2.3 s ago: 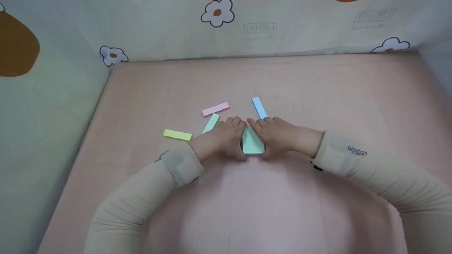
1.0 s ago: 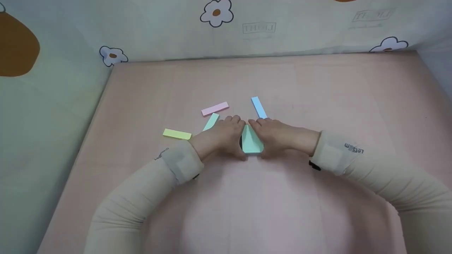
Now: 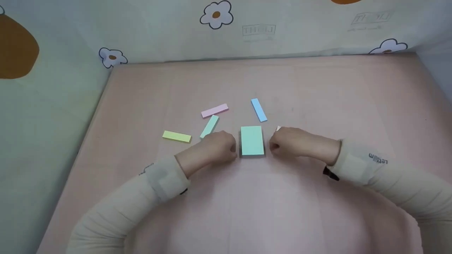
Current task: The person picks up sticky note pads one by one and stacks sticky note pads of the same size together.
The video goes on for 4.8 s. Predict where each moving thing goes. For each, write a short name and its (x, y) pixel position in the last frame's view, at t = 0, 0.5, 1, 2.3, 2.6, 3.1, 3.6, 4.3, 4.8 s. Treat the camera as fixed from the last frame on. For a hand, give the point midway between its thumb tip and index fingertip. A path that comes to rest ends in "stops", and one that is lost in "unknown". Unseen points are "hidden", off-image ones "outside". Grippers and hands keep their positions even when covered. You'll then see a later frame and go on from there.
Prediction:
left hand: (230, 156) (235, 159) stops
right hand: (271, 153) (264, 157) (264, 156) (267, 160) (266, 162) (268, 162) (262, 160) stops

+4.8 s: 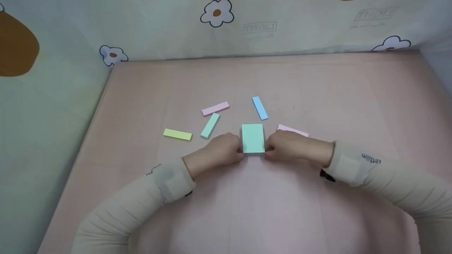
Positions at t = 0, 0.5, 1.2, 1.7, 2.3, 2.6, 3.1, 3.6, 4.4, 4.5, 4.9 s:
left hand: (237, 159) (234, 159) (198, 129) (197, 131) (203, 137) (203, 136) (199, 137) (202, 140) (230, 159) (233, 160) (236, 161)
right hand: (264, 160) (269, 158) (297, 135) (298, 133) (288, 134) stops

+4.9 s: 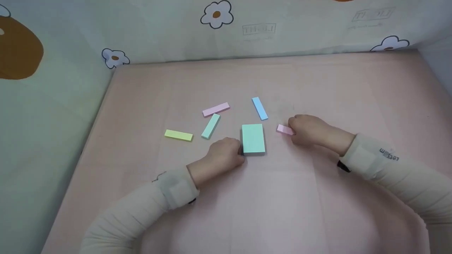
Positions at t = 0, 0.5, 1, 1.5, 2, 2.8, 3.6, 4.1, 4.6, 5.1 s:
right hand: (290, 135) (290, 136) (291, 136) (291, 136) (277, 141) (265, 158) stops

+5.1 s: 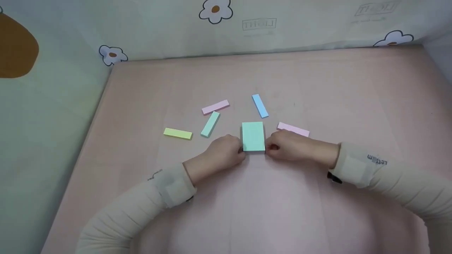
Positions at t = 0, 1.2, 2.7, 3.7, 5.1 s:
left hand: (237, 158) (223, 146) stops
right hand: (266, 156) (293, 129) (291, 132) stops

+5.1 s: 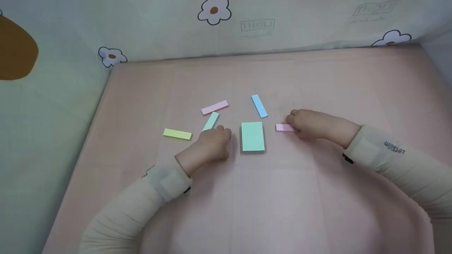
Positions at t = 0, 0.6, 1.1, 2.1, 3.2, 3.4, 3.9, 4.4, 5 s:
narrow blue sticky note pad: (259, 106) (259, 106) (259, 106) (259, 105) (269, 108) stops
right hand: (292, 132) (287, 129) (262, 109) (257, 110) (269, 111) stops

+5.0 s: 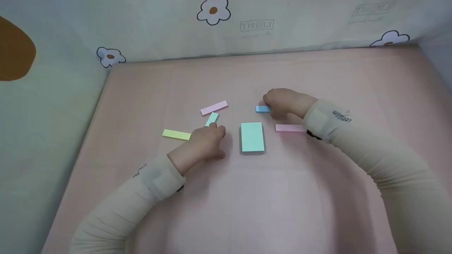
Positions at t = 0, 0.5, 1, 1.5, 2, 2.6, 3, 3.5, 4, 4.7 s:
narrow blue sticky note pad: (270, 109) (271, 109) (283, 113) (290, 125) stops
right hand: (269, 113) (269, 113) (283, 117) (291, 128) stops

